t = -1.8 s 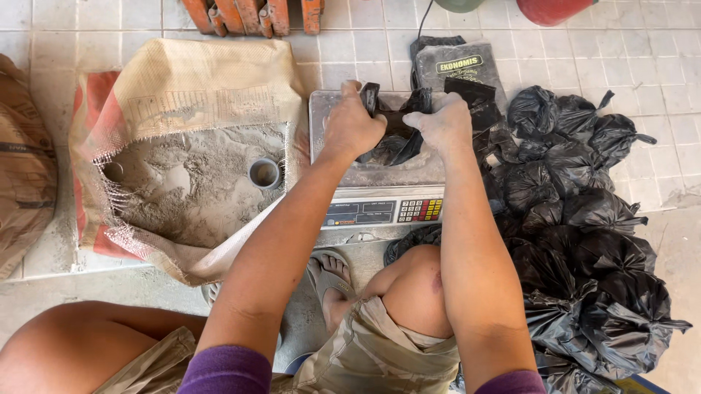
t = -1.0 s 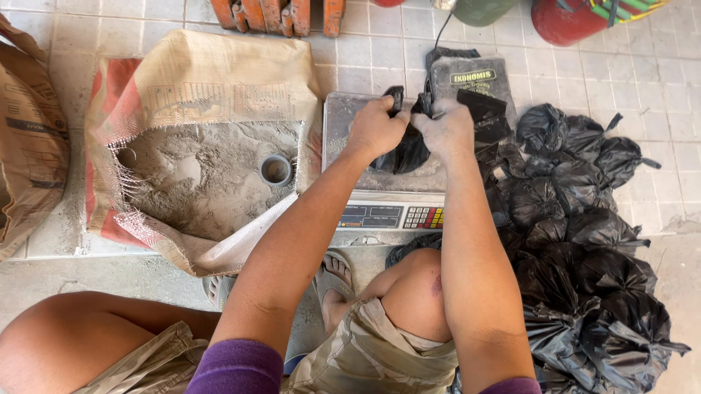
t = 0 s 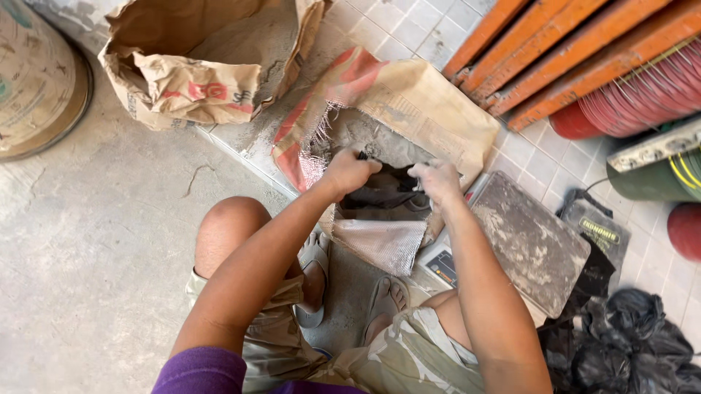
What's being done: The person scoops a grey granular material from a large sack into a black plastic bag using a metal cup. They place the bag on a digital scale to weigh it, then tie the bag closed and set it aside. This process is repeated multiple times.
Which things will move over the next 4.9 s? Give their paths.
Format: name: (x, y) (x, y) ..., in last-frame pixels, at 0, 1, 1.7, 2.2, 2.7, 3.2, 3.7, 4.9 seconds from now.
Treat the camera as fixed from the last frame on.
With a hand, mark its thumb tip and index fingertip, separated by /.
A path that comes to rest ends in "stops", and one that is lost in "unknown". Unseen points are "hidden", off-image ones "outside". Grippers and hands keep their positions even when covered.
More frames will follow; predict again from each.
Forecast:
black plastic bag: (383, 188) (382, 191) (363, 201) stops
grey metal cup: (419, 200) hidden (378, 187) (371, 188) (384, 183) stops
left hand: (381, 164)/(374, 162) (370, 180)/(362, 187) (360, 171)/(357, 182) (358, 172)/(358, 184) (357, 169)/(356, 182) (354, 171)/(359, 184) (356, 169)/(353, 179) (353, 168)/(344, 175)
right hand: (414, 172)/(418, 172) (396, 214)/(405, 200) (367, 197)/(384, 180) (356, 196)/(374, 184) (372, 195)/(389, 170) (376, 195)/(391, 161) (378, 192)/(397, 170) (365, 189)/(392, 171)

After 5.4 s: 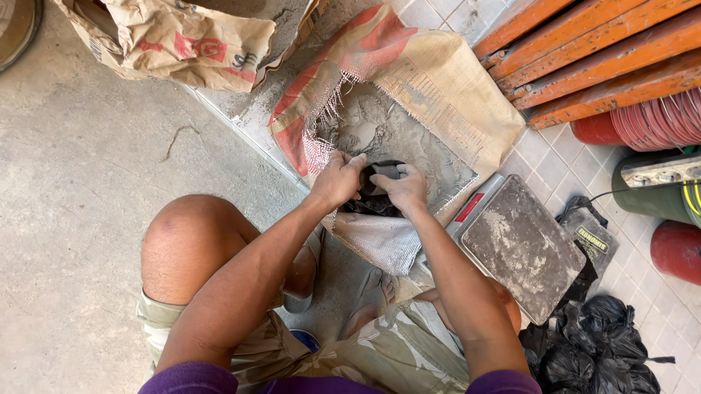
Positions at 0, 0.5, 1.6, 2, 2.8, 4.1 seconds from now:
black plastic bag: (372, 197) (381, 189) (374, 200) (378, 199) (373, 203) (387, 198)
grey metal cup: (381, 176) (442, 141) (381, 174) (386, 173) (395, 171) (425, 180)
left hand: (365, 156)/(356, 166) (366, 157)/(356, 165) (377, 163)/(365, 170) (375, 160)/(365, 168) (372, 161)/(363, 169) (388, 183)/(380, 189)
right hand: (368, 180)/(392, 169) (427, 160)/(463, 130) (366, 184)/(390, 168) (373, 185)/(396, 164) (389, 187)/(412, 157) (401, 208)/(394, 207)

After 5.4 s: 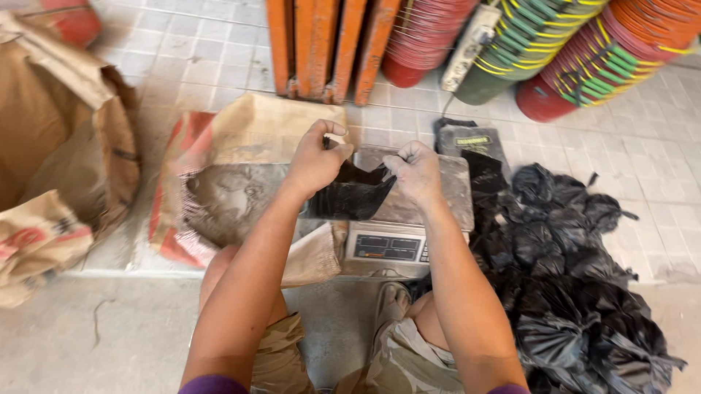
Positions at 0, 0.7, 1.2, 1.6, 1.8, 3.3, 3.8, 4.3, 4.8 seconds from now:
black plastic bag: (350, 194) (436, 173) (431, 173) (428, 171) (425, 173) (260, 231) (246, 224) stops
grey metal cup: (297, 203) (297, 203) (297, 203) (297, 203) (297, 203) hidden hidden hidden (277, 173)
left hand: (346, 148)/(344, 137) (425, 162)/(415, 143) (439, 163)/(406, 134) (428, 164)/(402, 142) (425, 166)/(404, 150) (234, 225)/(232, 229) (228, 239)/(225, 240) (227, 239)/(227, 243) (230, 236)/(233, 240)
right hand: (388, 158)/(397, 161) (452, 168)/(476, 158) (474, 153)/(492, 149) (459, 157)/(479, 155) (441, 172)/(460, 161) (271, 207)/(276, 214) (312, 195)/(315, 196) (289, 215)/(294, 209) (288, 191)/(285, 180)

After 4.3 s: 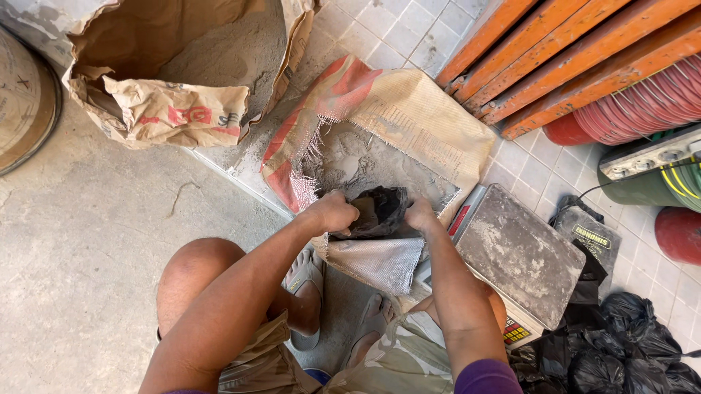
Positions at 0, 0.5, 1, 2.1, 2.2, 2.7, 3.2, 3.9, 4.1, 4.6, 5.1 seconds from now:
black plastic bag: (378, 212) (378, 215) (369, 222) (355, 226) (354, 224) (353, 230) (357, 227) (355, 228) (348, 230) (357, 226) (362, 214)
grey metal cup: hidden (426, 175) (386, 192) (371, 203) (369, 198) (367, 196) (373, 195) (371, 196) (364, 210) (368, 205) (409, 166)
left hand: (356, 216)/(346, 214) (358, 213)/(353, 214) (355, 207)/(357, 220) (343, 206)/(341, 218) (342, 205)/(340, 219) (346, 205)/(344, 217) (349, 205)/(347, 215) (343, 198)/(336, 196) (343, 213)/(339, 218) (348, 211)/(341, 214) (341, 211)/(337, 216)
right hand: (393, 209)/(398, 204) (418, 193)/(429, 185) (392, 193)/(412, 183) (359, 216)/(379, 201) (363, 215)/(383, 196) (365, 215)/(387, 195) (371, 208)/(403, 192) (365, 213)/(391, 201) (355, 223)/(372, 209) (357, 218)/(378, 206) (405, 183)/(423, 177)

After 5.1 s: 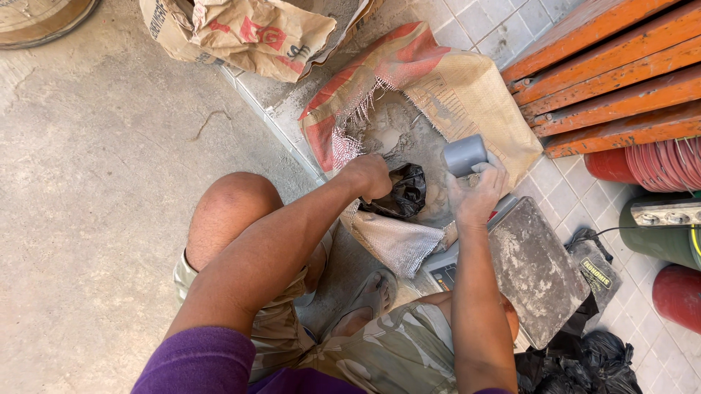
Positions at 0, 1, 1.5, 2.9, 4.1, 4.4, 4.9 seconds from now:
black plastic bag: (399, 192) (398, 189) (427, 205) (607, 304) (605, 320) (593, 312) (570, 306)
grey metal cup: (466, 155) (449, 208) stops
left hand: (378, 183)/(372, 187) (387, 185)/(381, 195) (443, 165)/(443, 163) (678, 293)/(667, 283) (646, 318)/(628, 301) (626, 305)/(617, 295) (592, 290)/(595, 285)
right hand: (451, 172)/(476, 171) (399, 195)/(413, 196) (464, 186)/(463, 190) (651, 301)/(649, 306) (616, 315)/(625, 318) (617, 310)/(617, 307) (588, 300)/(607, 287)

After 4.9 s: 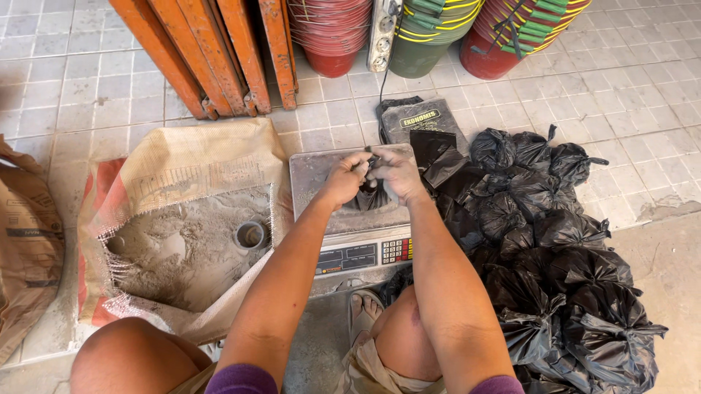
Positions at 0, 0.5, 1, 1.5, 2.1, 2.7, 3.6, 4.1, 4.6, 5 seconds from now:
black plastic bag: (371, 188) (372, 186) (364, 183) (364, 181) (367, 187) (370, 188) (363, 189) (367, 180) (374, 183) (429, 190)
left hand: (365, 164)/(369, 156) (375, 168)/(365, 162) (362, 148)/(359, 152) (323, 161)/(323, 171) (379, 158)/(378, 155) (370, 169)/(373, 168) (365, 157)/(365, 159) (358, 185)/(365, 167) (366, 173)/(373, 169) (429, 166)/(443, 164)
right hand: (367, 174)/(367, 152) (378, 149)/(378, 150) (374, 158)/(373, 152) (396, 181)/(404, 182) (363, 169)/(368, 166) (377, 168)/(376, 161) (371, 166)/(375, 166) (364, 193)/(371, 165) (373, 175)/(374, 171) (435, 171)/(437, 169)

